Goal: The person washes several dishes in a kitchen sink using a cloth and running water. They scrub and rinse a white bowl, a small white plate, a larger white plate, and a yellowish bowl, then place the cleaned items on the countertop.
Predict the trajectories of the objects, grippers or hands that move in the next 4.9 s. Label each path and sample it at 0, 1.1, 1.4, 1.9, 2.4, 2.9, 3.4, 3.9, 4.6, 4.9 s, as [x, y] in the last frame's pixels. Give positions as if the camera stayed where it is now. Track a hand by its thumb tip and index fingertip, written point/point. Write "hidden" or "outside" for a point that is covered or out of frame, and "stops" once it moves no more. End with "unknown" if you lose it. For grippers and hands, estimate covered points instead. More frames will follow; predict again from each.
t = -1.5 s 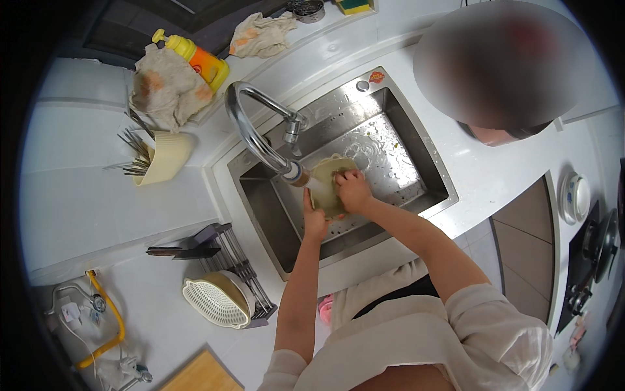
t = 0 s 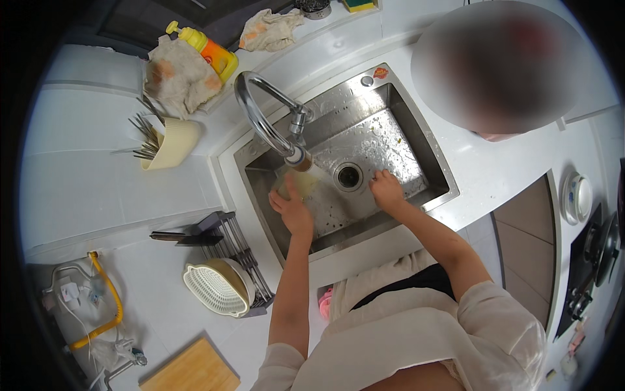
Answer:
yellowish plastic bowl: [297, 187] [348, 169] [340, 182] [345, 191] [331, 176] [344, 177] [336, 170] [333, 170] [328, 181] [344, 156]
pink and white dishcloth: [376, 179] [348, 175] [347, 166] [326, 170] [352, 170] [328, 157] [325, 191] [333, 183] [330, 166] [330, 171]
left hand: [296, 207]/[287, 176] [335, 208]/[326, 179] [329, 212]/[326, 186] [325, 213]/[332, 197] [326, 206]/[314, 180] [332, 209]/[330, 186] [322, 210]/[323, 183] [319, 208]/[314, 176] [312, 196]/[302, 175] [316, 172]/[321, 163]
right hand: [377, 190]/[374, 185] [339, 204]/[332, 195] [351, 189]/[345, 180] [337, 178]/[331, 176] [344, 189]/[342, 180] [322, 162]/[323, 151] [316, 197]/[315, 195] [322, 202]/[315, 192] [335, 179]/[329, 170] [322, 174]/[320, 166]

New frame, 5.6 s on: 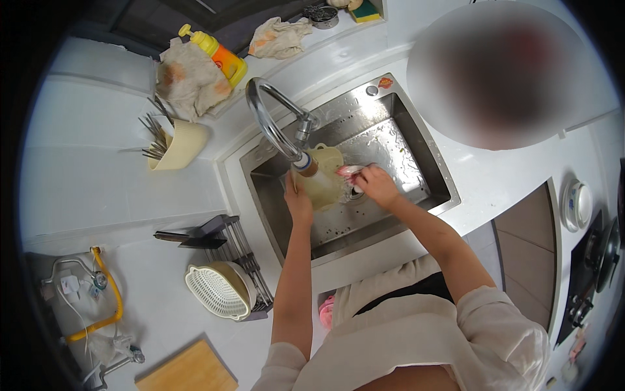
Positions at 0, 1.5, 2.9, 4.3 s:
yellowish plastic bowl: [320, 179] [351, 177] [303, 183] [338, 193]
pink and white dishcloth: [350, 173] [345, 171] [371, 197] [326, 193]
left hand: [300, 183]/[289, 170] [339, 204]/[327, 179] [305, 202]/[300, 174] [342, 197]/[338, 186]
right hand: [363, 184]/[359, 179] [342, 172]/[347, 160] [366, 198]/[369, 193] [328, 204]/[327, 192]

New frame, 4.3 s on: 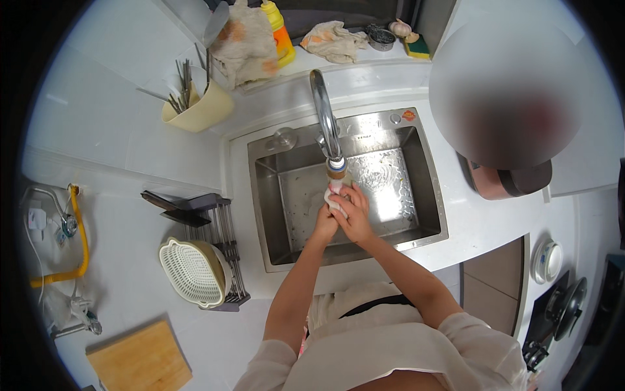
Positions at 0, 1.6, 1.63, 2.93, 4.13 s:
yellowish plastic bowl: [342, 203] [344, 204] [342, 209] hidden [319, 202]
pink and white dishcloth: [334, 199] [346, 176] [339, 186] [328, 194] [339, 195]
left hand: [345, 208]/[343, 196] [345, 220]/[344, 213] [343, 216]/[342, 210] [342, 215]/[337, 201] [331, 216]/[328, 201]
right hand: [333, 211]/[335, 199] [342, 183]/[342, 179] [337, 190]/[338, 184] [329, 194]/[330, 188] [332, 202]/[333, 188]

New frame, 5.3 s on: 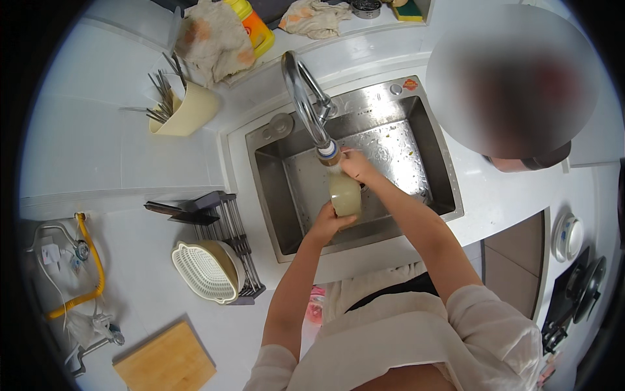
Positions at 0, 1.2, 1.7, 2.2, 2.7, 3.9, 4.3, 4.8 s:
yellowish plastic bowl: [345, 193] [332, 195] [314, 191] [320, 189] [333, 192] [336, 192] [349, 179] [342, 185]
pink and white dishcloth: [344, 160] [353, 177] [340, 184] [330, 173] [365, 178] [370, 183] [371, 172] [356, 191]
left hand: [350, 217]/[349, 204] [338, 222]/[333, 206] [320, 199]/[318, 189] [318, 191]/[324, 183] [303, 198]/[317, 189] [304, 194]/[320, 188] [308, 179]/[317, 185] [335, 204]/[337, 193]
right hand: [331, 160]/[332, 157] [322, 161]/[322, 158] [337, 182]/[338, 177] [325, 178]/[324, 167] [363, 179]/[359, 168] [366, 162]/[360, 167] [358, 181]/[360, 172] [350, 198]/[351, 185]

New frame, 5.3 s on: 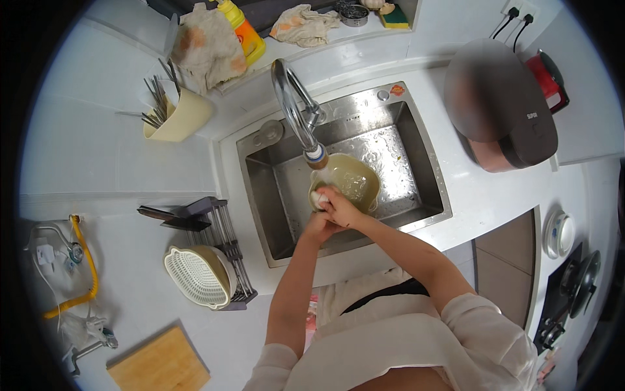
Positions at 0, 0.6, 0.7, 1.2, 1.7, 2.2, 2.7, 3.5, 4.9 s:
yellowish plastic bowl: [346, 184] [345, 206] [350, 207] [337, 190] [355, 183] [344, 180] [319, 181] [356, 179] [377, 176]
pink and white dishcloth: [319, 198] [329, 179] [321, 189] [355, 189] [349, 157] [338, 203] [392, 191] [403, 199] [403, 199]
left hand: [336, 217]/[340, 204] [325, 221]/[334, 213] [327, 221]/[337, 213] [328, 211]/[319, 189] [341, 211]/[346, 198] [320, 204]/[315, 172] [302, 186]/[295, 172] [362, 174]/[373, 171] [361, 208]/[357, 206]
right hand: [324, 201]/[321, 189] [338, 198]/[333, 196] [335, 202]/[330, 201] [345, 203]/[341, 196] [339, 160]/[349, 153] [334, 214]/[328, 204] [375, 198]/[376, 189] [363, 207]/[373, 178] [395, 166]/[387, 144]

